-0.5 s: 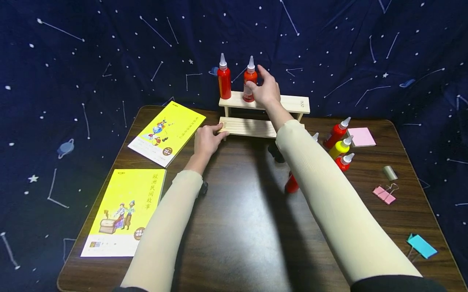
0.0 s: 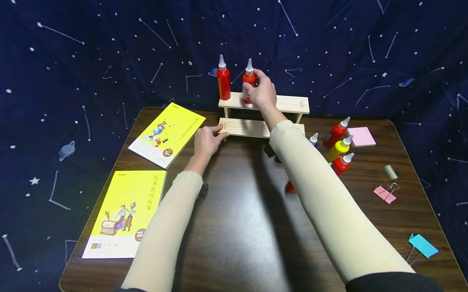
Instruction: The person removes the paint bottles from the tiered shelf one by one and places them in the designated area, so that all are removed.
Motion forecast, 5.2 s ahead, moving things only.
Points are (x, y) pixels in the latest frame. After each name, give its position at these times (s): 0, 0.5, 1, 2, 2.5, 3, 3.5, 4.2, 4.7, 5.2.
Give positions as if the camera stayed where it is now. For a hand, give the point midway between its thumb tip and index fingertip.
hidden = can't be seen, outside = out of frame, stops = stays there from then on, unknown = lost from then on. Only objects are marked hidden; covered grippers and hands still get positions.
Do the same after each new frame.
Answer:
orange-red paint bottle with white label: (249, 84) (249, 91) (305, 166) (346, 189) stops
red paint bottle with white cap: (224, 82) (224, 82) (224, 82) (224, 82) (224, 82) (224, 82) (224, 82) (224, 82) (228, 85) (264, 138)
right hand: (238, 78) (240, 84) (297, 160) (337, 183) (356, 164) (271, 122) (226, 89) (212, 73) (218, 76) (256, 132)

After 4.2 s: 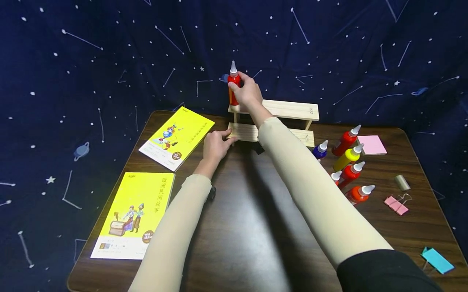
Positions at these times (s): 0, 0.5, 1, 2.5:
red paint bottle with white cap: (234, 88) (239, 90) (275, 143) (333, 207)
right hand: (223, 78) (229, 81) (267, 138) (330, 203)

